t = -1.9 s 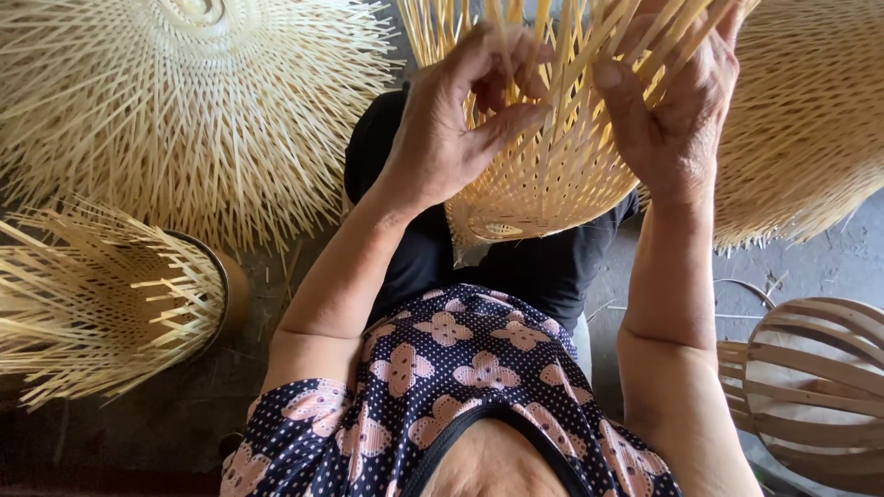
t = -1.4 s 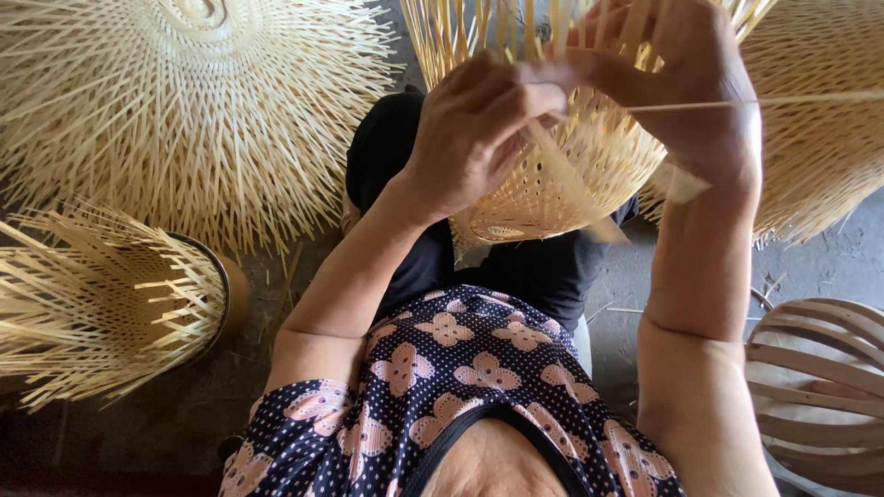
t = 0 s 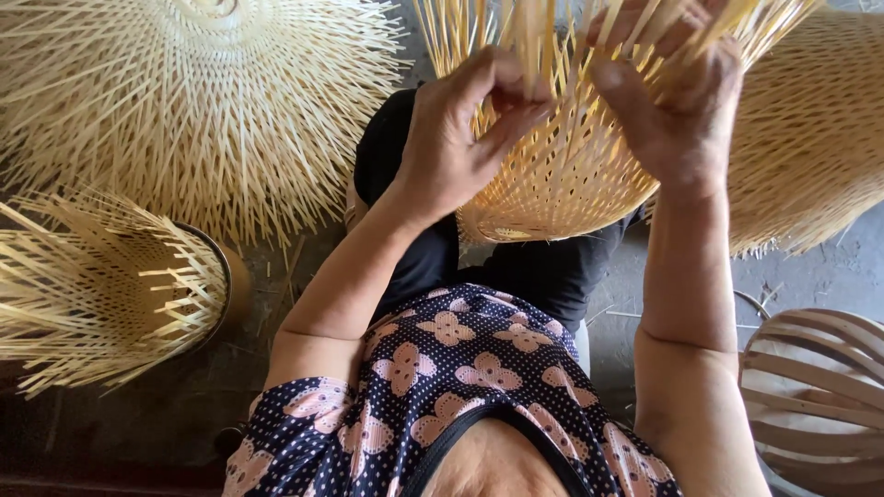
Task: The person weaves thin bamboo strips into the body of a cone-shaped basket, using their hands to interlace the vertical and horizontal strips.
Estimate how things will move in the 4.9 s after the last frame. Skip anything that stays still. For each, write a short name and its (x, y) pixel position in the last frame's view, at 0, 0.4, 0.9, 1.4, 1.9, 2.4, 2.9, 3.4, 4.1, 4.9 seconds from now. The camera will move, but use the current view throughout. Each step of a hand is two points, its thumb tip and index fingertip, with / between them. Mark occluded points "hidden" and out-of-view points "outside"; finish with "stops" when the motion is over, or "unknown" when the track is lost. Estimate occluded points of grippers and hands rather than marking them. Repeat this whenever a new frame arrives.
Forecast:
left hand: (549, 104)/(536, 98) (550, 71)/outside (556, 88)/(556, 86) (565, 86)/(576, 58) (587, 101)/(578, 99) (545, 58)/(566, 36) (584, 82)/(585, 54) (596, 94)/(599, 9) (597, 109)/(598, 62) (564, 103)/(596, 71)
right hand: (592, 50)/(610, 42) (585, 71)/(606, 61) (594, 67)/(613, 59) (606, 54)/(628, 48) (614, 71)/(632, 59) (578, 96)/(597, 73) (595, 89)/(629, 88) (600, 101)/(618, 94) (616, 105)/(637, 107) (628, 73)/(638, 85)

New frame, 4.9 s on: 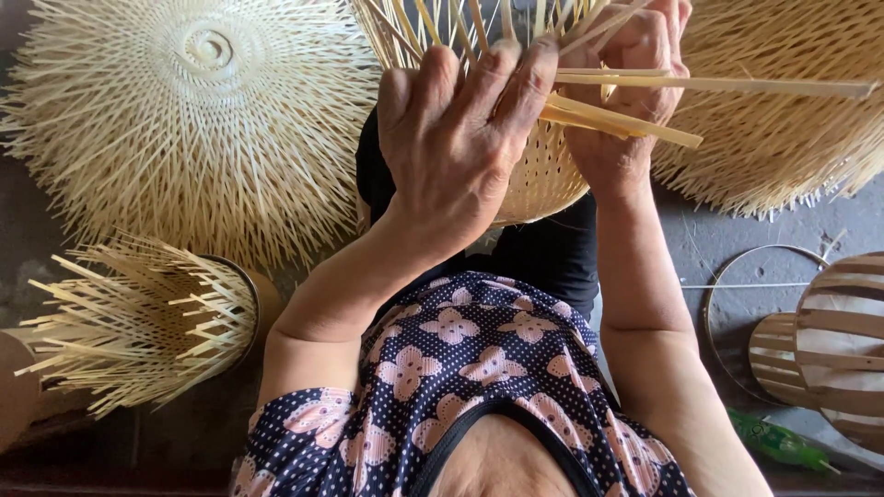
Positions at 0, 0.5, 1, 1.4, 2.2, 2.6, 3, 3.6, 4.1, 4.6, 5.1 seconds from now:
cone-shaped woven bamboo basket: (525, 127) (530, 131) (534, 130) (544, 135) (547, 131) (540, 133) (541, 132) (550, 124) (550, 124) (562, 120) (560, 120)
left hand: (514, 78)/(534, 39) (544, 68)/outside (549, 66)/(568, 11) (558, 84)/(572, 69) (541, 92)/(530, 69) (538, 92)/(528, 71) (545, 106)/(540, 43) (554, 112)/(549, 72) (543, 112)/(556, 68) (535, 105)/(536, 54) (558, 127)/(566, 72)
right hand: (573, 33)/(589, 43) (574, 46)/(594, 54) (561, 87)/(615, 68) (635, 68)/(660, 54) (541, 181)/(621, 125) (545, 191)/(628, 106) (567, 180)/(624, 89) (630, 76)/(658, 64) (655, 55)/(668, 36) (718, 32)/(727, 41) (632, 52)/(638, 13)

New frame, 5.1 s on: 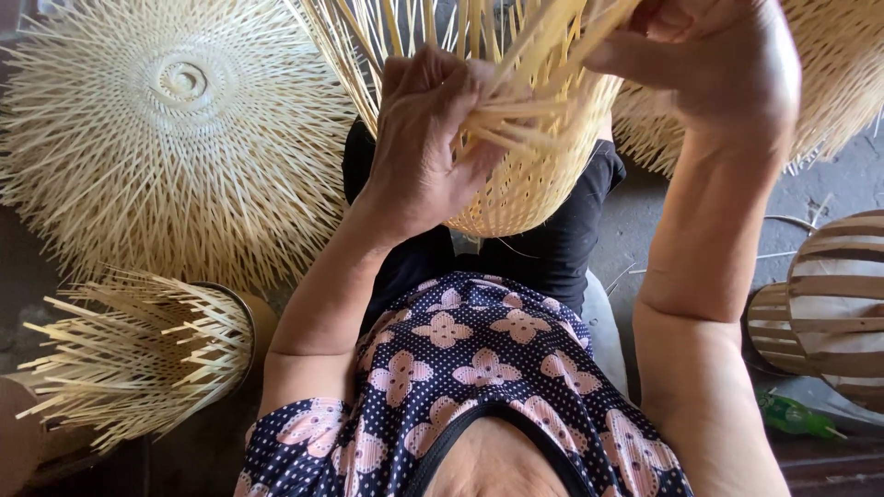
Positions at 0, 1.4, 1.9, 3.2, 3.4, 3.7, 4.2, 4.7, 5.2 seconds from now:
left hand: (523, 130)/(516, 79) (521, 131)/(518, 105) (517, 131)/(514, 100) (512, 126)/(503, 96) (519, 123)/(514, 121) (528, 132)/(530, 131) (522, 120)/(511, 125) (516, 120)/(500, 80) (518, 130)/(508, 132)
right hand: (584, 52)/(586, 14) (572, 49)/(585, 6) (525, 89)/(560, 31) (544, 62)/(576, 1) (544, 59)/(565, 25) (537, 86)/(564, 41) (531, 83)/(546, 58) (596, 44)/(607, 28) (502, 68)/(533, 34)

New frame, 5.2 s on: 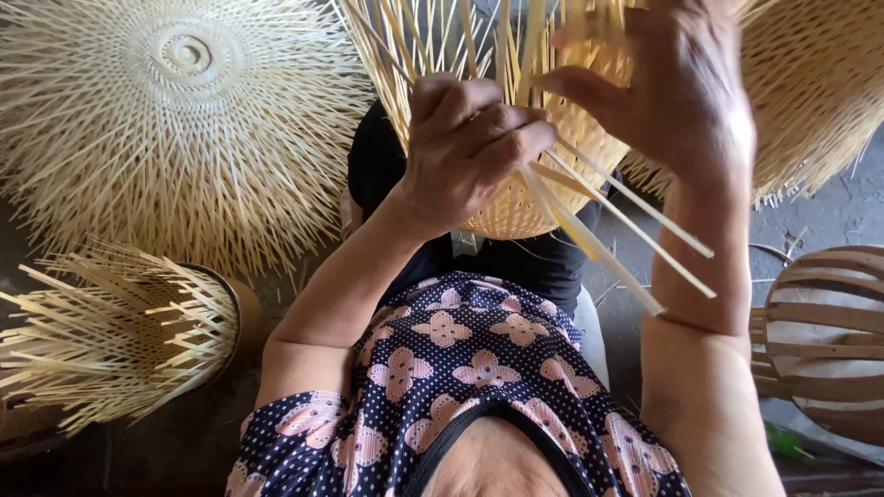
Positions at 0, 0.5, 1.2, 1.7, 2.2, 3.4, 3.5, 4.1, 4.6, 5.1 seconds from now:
left hand: (552, 138)/(541, 139) (555, 134)/(534, 123) (549, 148)/(544, 127) (557, 132)/(536, 120) (543, 114)/(534, 106) (514, 135)/(516, 77) (527, 117)/(531, 98) (540, 138)/(530, 133) (550, 73)/(527, 65) (525, 109)/(522, 86)
right hand: (542, 76)/(575, 45) (568, 95)/(590, 65) (576, 83)/(606, 50) (579, 72)/(592, 37) (576, 42)/outside (577, 60)/(606, 16) (590, 80)/(602, 24) (557, 90)/(576, 60) (661, 21)/outside (583, 38)/(584, 18)

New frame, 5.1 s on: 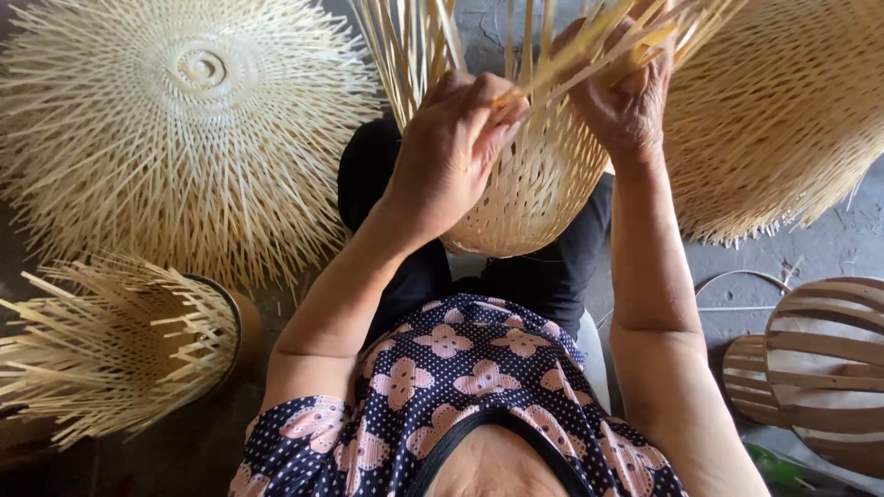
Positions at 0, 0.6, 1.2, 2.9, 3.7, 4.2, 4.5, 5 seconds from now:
cone-shaped woven bamboo basket: (532, 155) (526, 149) (520, 150) (513, 150) (520, 149) (527, 148) (541, 132) (511, 143)
left hand: (512, 123)/(510, 101) (514, 118)/(494, 79) (525, 132)/(518, 123) (515, 127)/(502, 127) (504, 111)/(498, 91) (497, 113)/(487, 80) (446, 60)/(412, 15) (447, 96)/(438, 75)

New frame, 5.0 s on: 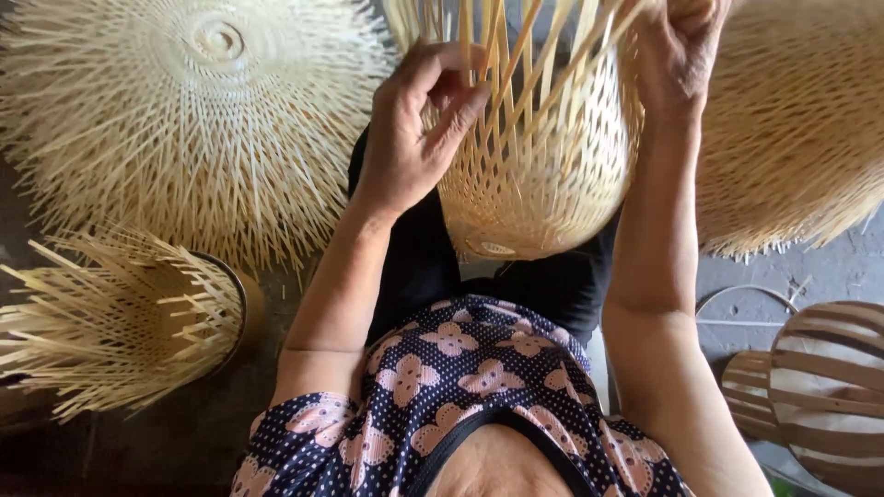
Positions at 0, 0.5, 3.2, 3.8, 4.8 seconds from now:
cone-shaped woven bamboo basket: (541, 145) (542, 150) (561, 160) (552, 154) (530, 147)
left hand: (485, 92)/(477, 70) (512, 114)/(488, 95) (541, 137)/(523, 114) (557, 145)/(550, 150) (628, 123)/(620, 98)
right hand: outside/(671, 24) outside/(680, 43) unknown

